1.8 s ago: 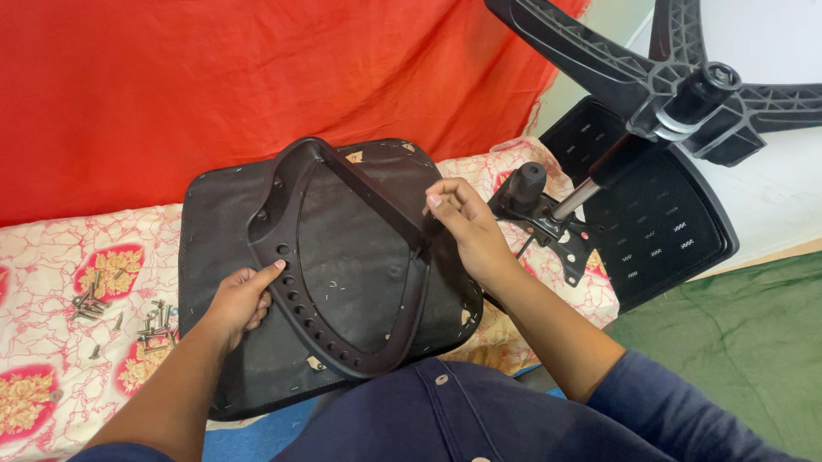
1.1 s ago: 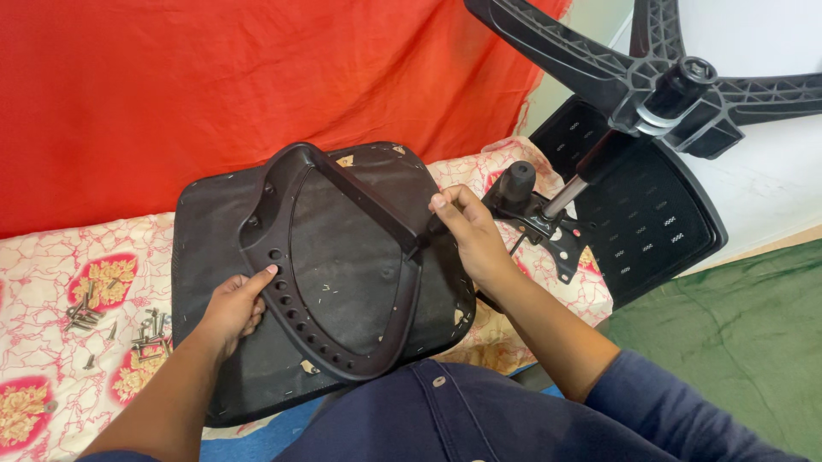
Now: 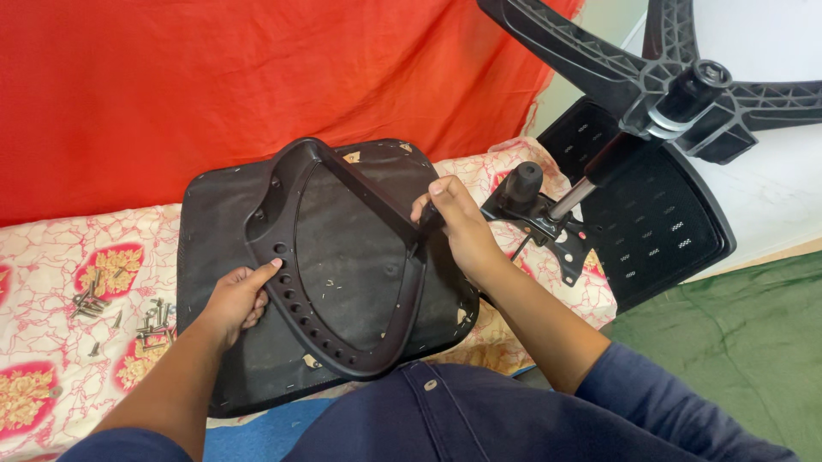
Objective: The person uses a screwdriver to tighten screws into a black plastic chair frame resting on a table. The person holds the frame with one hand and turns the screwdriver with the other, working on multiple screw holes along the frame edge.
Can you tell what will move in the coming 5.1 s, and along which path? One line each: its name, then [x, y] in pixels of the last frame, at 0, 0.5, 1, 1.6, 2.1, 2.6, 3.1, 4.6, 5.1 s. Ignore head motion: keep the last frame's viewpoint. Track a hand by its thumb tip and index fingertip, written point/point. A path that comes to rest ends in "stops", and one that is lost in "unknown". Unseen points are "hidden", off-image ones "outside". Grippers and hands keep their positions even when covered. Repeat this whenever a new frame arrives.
right hand: [437, 186]/[428, 200] [433, 193]/[425, 208] [437, 187]/[422, 202] [431, 183]/[418, 197] [441, 182]/[433, 191] [420, 193]/[412, 228] [435, 189]/[432, 198] [416, 203]/[407, 214] [423, 193]/[412, 197]

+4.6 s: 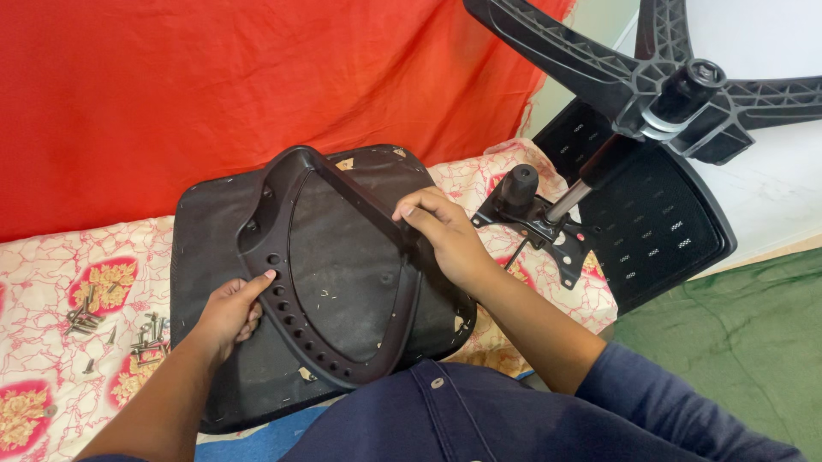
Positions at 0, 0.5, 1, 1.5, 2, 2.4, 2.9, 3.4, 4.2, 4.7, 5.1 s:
black-handled screwdriver: [412, 236] [411, 230] [419, 223] [427, 224] [423, 233] [406, 238] [420, 230] [407, 238] stops
right hand: [407, 210]/[398, 222] [413, 200]/[402, 205] [427, 189]/[408, 212] [438, 177]/[421, 206] [425, 194]/[429, 200] [404, 206]/[398, 229] [424, 188]/[418, 201] [402, 203]/[396, 231] [418, 199]/[411, 213] [421, 184]/[409, 206] [408, 192]/[406, 211]

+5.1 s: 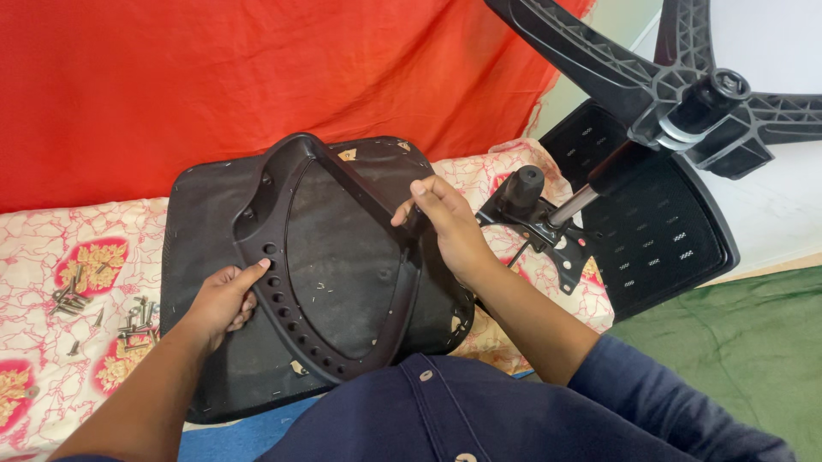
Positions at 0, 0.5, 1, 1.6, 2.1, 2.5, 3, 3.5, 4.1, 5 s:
black-handled screwdriver: [415, 227] [403, 229] [407, 228] [409, 235] [393, 235] [395, 235] [395, 236] [382, 238] [384, 239] [390, 227]
right hand: [417, 184]/[413, 204] [395, 195]/[401, 205] [409, 196]/[395, 204] [411, 192]/[413, 201] [392, 202]/[388, 217] [402, 189]/[396, 200] [402, 190]/[395, 204] [382, 192]/[375, 225] [383, 194]/[383, 206] [387, 171]/[386, 207]

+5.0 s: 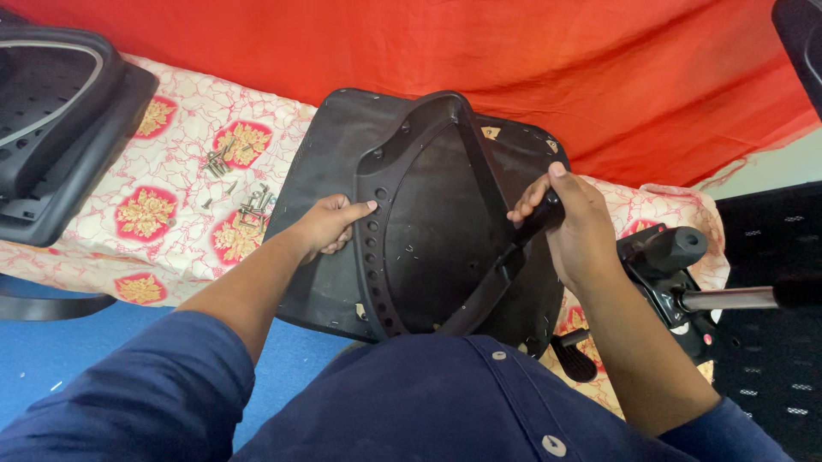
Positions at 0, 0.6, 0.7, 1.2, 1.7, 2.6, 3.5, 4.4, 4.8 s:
black-handled screwdriver: [534, 222] [524, 229] [532, 229] [540, 234] [541, 228] [556, 231] [549, 238] [559, 232] [564, 237]
right hand: [562, 165]/[540, 200] [546, 188]/[531, 204] [558, 180]/[532, 210] [575, 192]/[564, 201] [566, 189]/[542, 203] [598, 189]/[561, 209] [576, 202]/[564, 211] [595, 201]/[580, 206] [613, 214]/[588, 215]

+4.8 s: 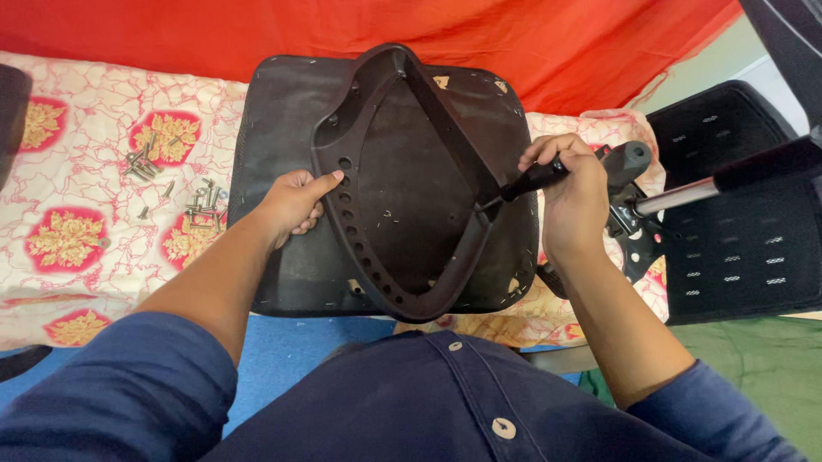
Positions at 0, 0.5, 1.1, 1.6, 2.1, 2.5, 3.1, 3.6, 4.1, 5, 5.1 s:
black-handled screwdriver: [527, 184] [535, 171] [524, 163] [526, 156] [535, 157] [537, 158] [542, 160] stops
black plastic chair armrest frame: [399, 184] [404, 180] [404, 178] [408, 172] stops
right hand: [571, 152]/[547, 157] [589, 135]/[557, 142] [572, 110]/[543, 129] [566, 106]/[553, 117] [586, 108]/[568, 123] [595, 108]/[559, 130] [600, 116]/[568, 129] [610, 113]/[575, 132] stops

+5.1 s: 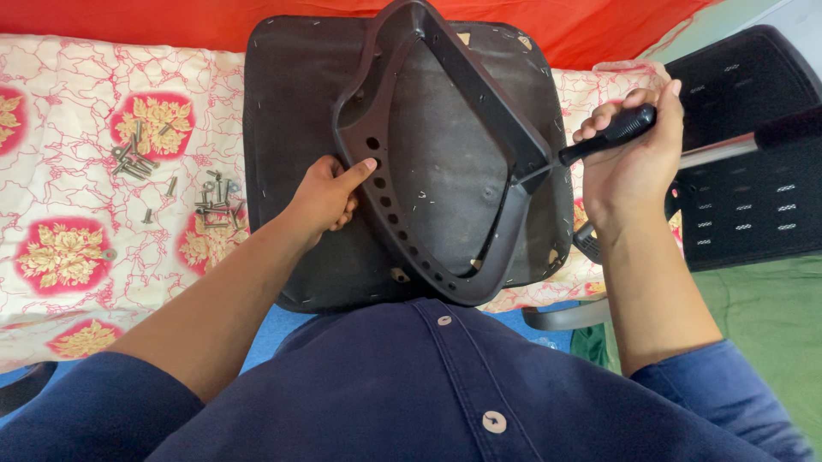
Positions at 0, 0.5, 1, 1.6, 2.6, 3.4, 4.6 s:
black-handled screwdriver: [600, 141] [594, 142] [579, 140] [585, 140] stops
right hand: [684, 86]/[637, 107] [672, 89]/[630, 108] [650, 86]/[605, 118] [645, 87]/[612, 106] [643, 94]/[614, 101] [645, 92]/[611, 106] [650, 97]/[627, 99]

